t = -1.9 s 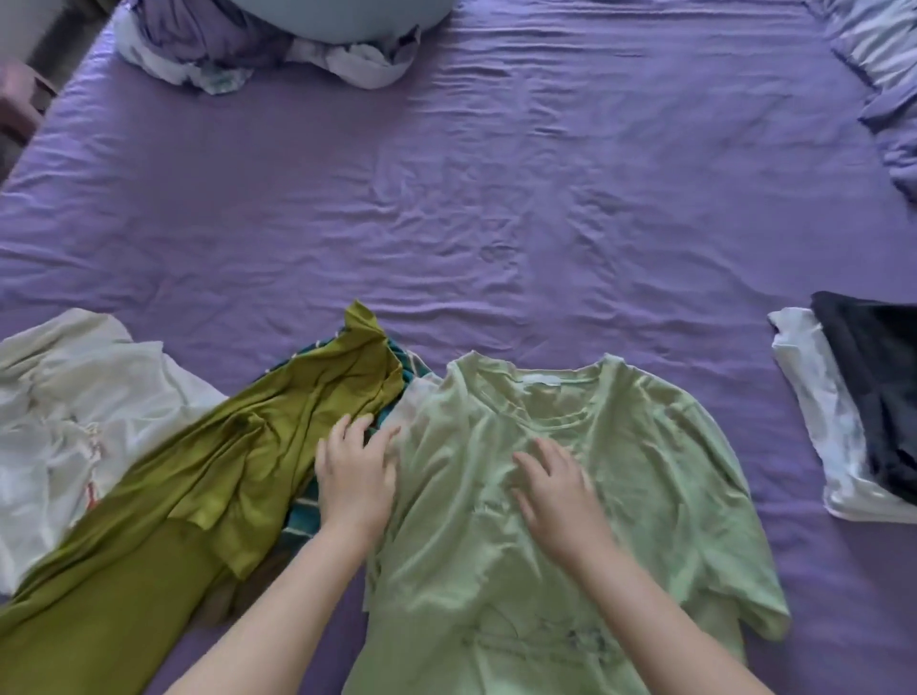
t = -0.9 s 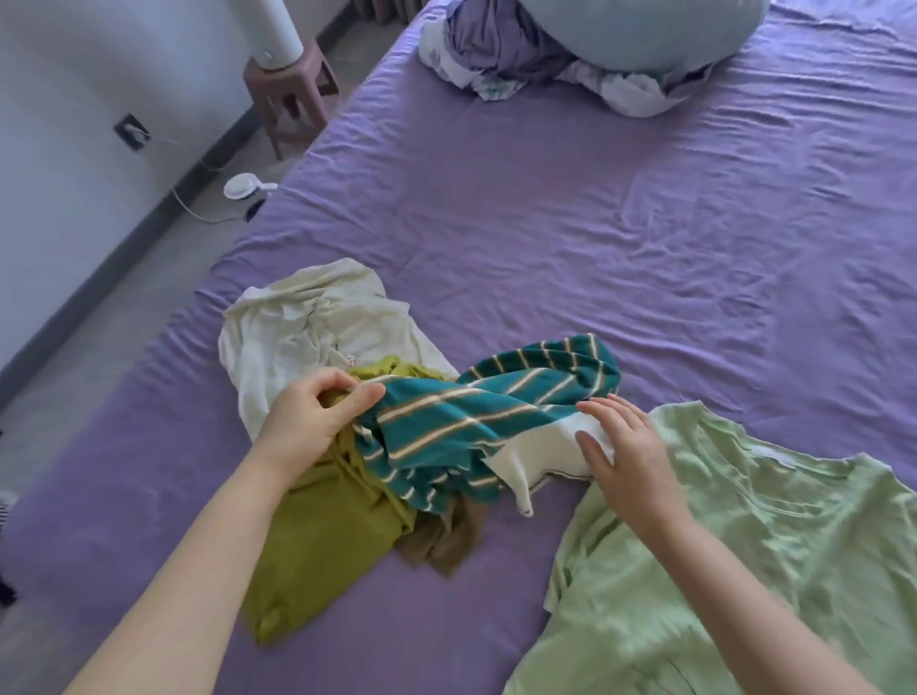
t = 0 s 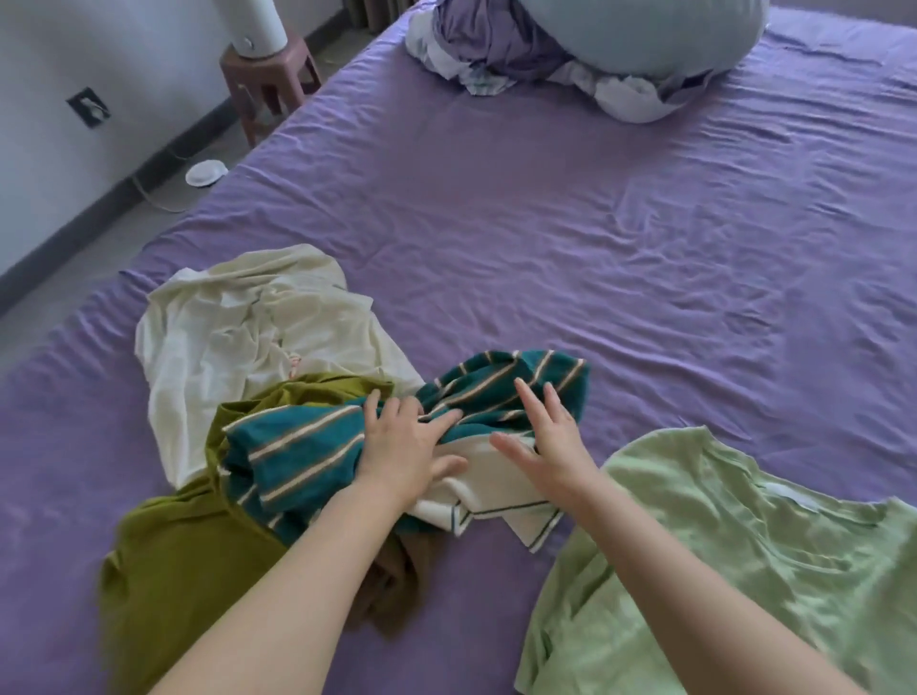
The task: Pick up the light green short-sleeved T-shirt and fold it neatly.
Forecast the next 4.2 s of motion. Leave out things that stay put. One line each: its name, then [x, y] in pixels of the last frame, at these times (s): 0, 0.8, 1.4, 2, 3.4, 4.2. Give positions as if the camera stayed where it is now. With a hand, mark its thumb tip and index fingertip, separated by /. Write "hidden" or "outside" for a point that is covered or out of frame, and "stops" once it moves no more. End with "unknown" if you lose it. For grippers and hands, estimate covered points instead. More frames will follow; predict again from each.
light green T-shirt: [731, 623] [708, 645] [695, 618] [675, 594] [684, 642] [711, 668]
teal striped shirt with white collar: [408, 437] [269, 460] stops
left hand: [469, 449]/[460, 400] [516, 474]/[511, 455] [550, 541]/[536, 529] [559, 446]/[540, 413] [445, 473]/[427, 409] [470, 498]/[434, 471]
right hand: [488, 429]/[511, 371] [546, 479]/[543, 453] [606, 423]/[606, 435] [649, 429]/[660, 417] [609, 398]/[614, 393] [616, 480]/[611, 475]

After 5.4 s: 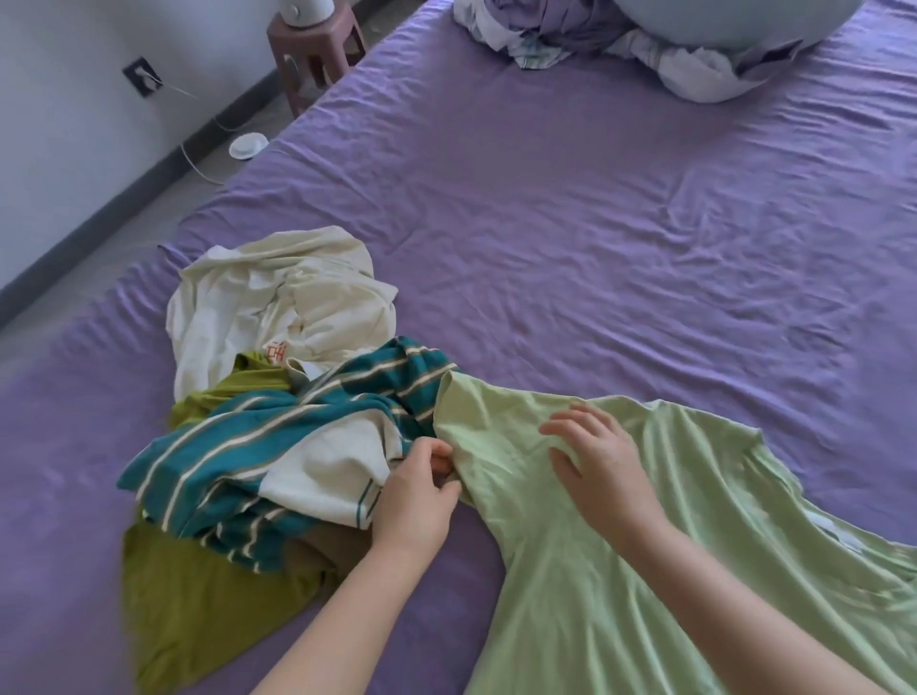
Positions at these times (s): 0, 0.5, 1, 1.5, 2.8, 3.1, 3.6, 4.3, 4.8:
light green T-shirt: [695, 602] [665, 646] outside [749, 694] outside outside outside outside outside
left hand: [453, 478]/[453, 451] [426, 489]/[419, 468] [624, 555]/[633, 514] [854, 530]/[841, 497] outside outside outside outside outside
right hand: [558, 460]/[545, 434] [545, 479]/[546, 436] [802, 599]/[789, 557] outside outside outside outside outside outside

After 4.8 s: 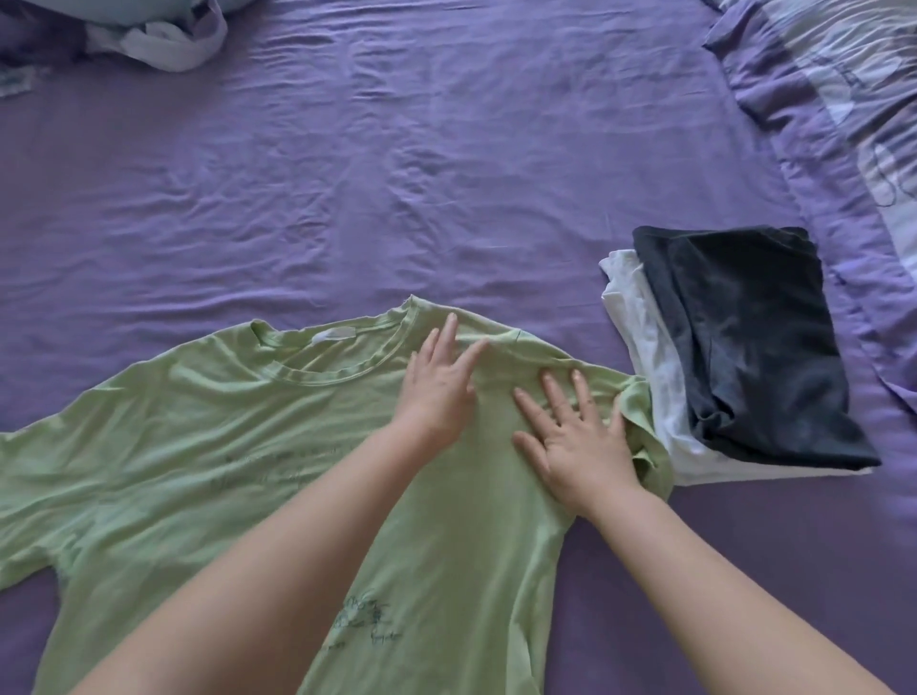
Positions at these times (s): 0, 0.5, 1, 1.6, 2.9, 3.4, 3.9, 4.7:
light green T-shirt: [294, 530] [305, 616] outside outside outside outside outside outside
left hand: [465, 383]/[480, 333] outside/[458, 631] outside outside outside outside outside outside
right hand: [516, 430]/[518, 382] outside outside outside outside outside outside outside

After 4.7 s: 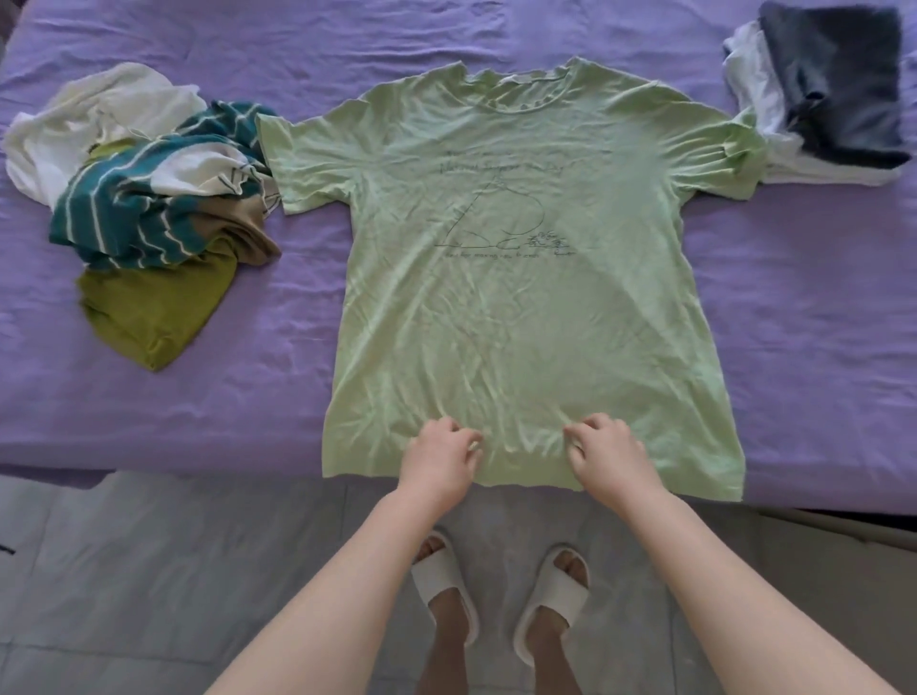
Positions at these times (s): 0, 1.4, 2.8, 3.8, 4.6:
light green T-shirt: [516, 272] [507, 218] [528, 152] [499, 188] [412, 172]
left hand: [479, 444]/[480, 429] [656, 153]/[650, 165] [602, 97]/[605, 84] [343, 179]/[323, 174] [290, 186]/[292, 193]
right hand: [573, 448]/[559, 419] [733, 154]/[748, 143] [610, 168]/[618, 146] [450, 154]/[446, 124] [271, 109]/[269, 106]

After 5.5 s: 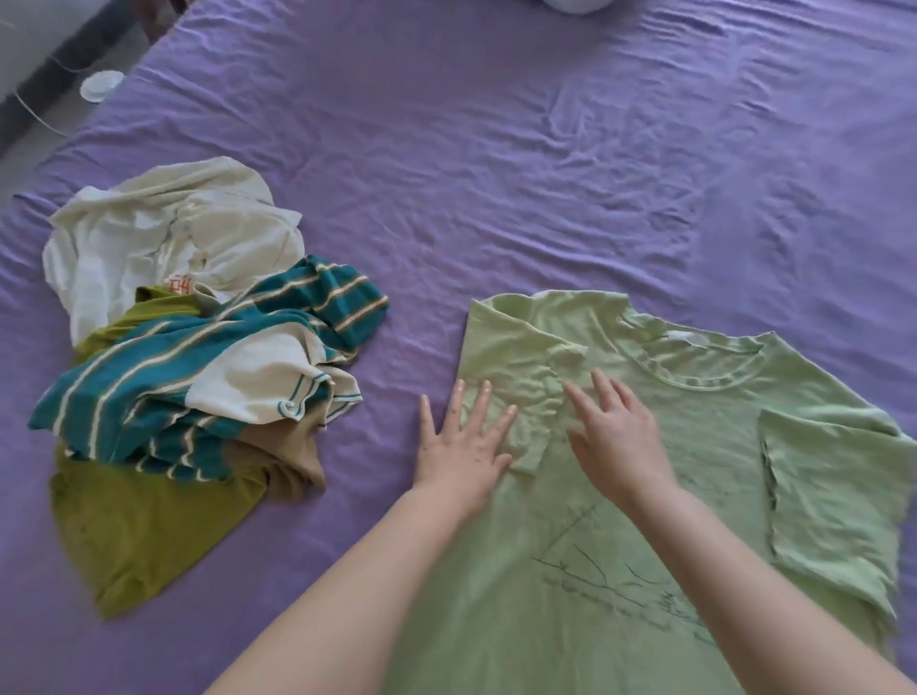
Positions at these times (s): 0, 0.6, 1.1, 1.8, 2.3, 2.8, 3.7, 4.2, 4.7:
light green T-shirt: [638, 552] [644, 630] [653, 673] [651, 669] [726, 694] [727, 547] [667, 475] stops
left hand: [508, 443]/[513, 393] [583, 684]/[580, 615] outside outside outside [734, 483]/[703, 505] [685, 392]/[687, 376] [719, 398]/[730, 362] [777, 469]/[791, 411]
right hand: [570, 425]/[564, 375] [614, 693]/[621, 618] outside outside outside [818, 536]/[819, 540] [755, 541]/[793, 457] outside [829, 464]/[842, 419]

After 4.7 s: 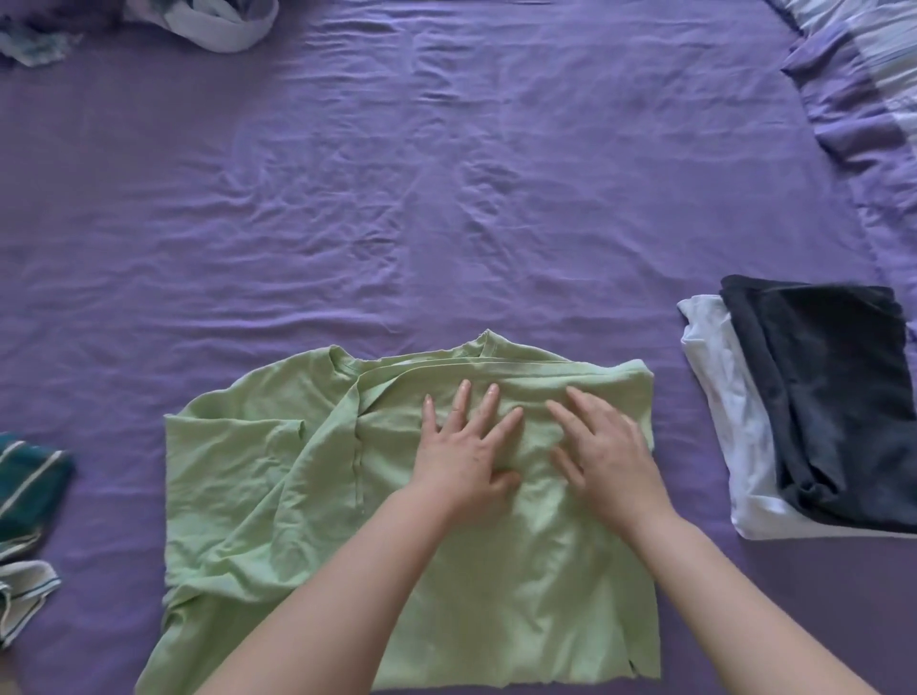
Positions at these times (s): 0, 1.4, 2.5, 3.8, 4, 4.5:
light green T-shirt: [415, 523] [369, 507] [386, 534] [530, 508] [543, 560] outside
left hand: [517, 466]/[518, 400] [160, 427]/[169, 433] [226, 655]/[232, 595] [444, 613]/[428, 616] [445, 679]/[435, 687] outside
right hand: [555, 445]/[556, 394] [247, 476]/[253, 428] [282, 405]/[280, 393] [619, 626]/[627, 631] [651, 685]/[653, 676] outside

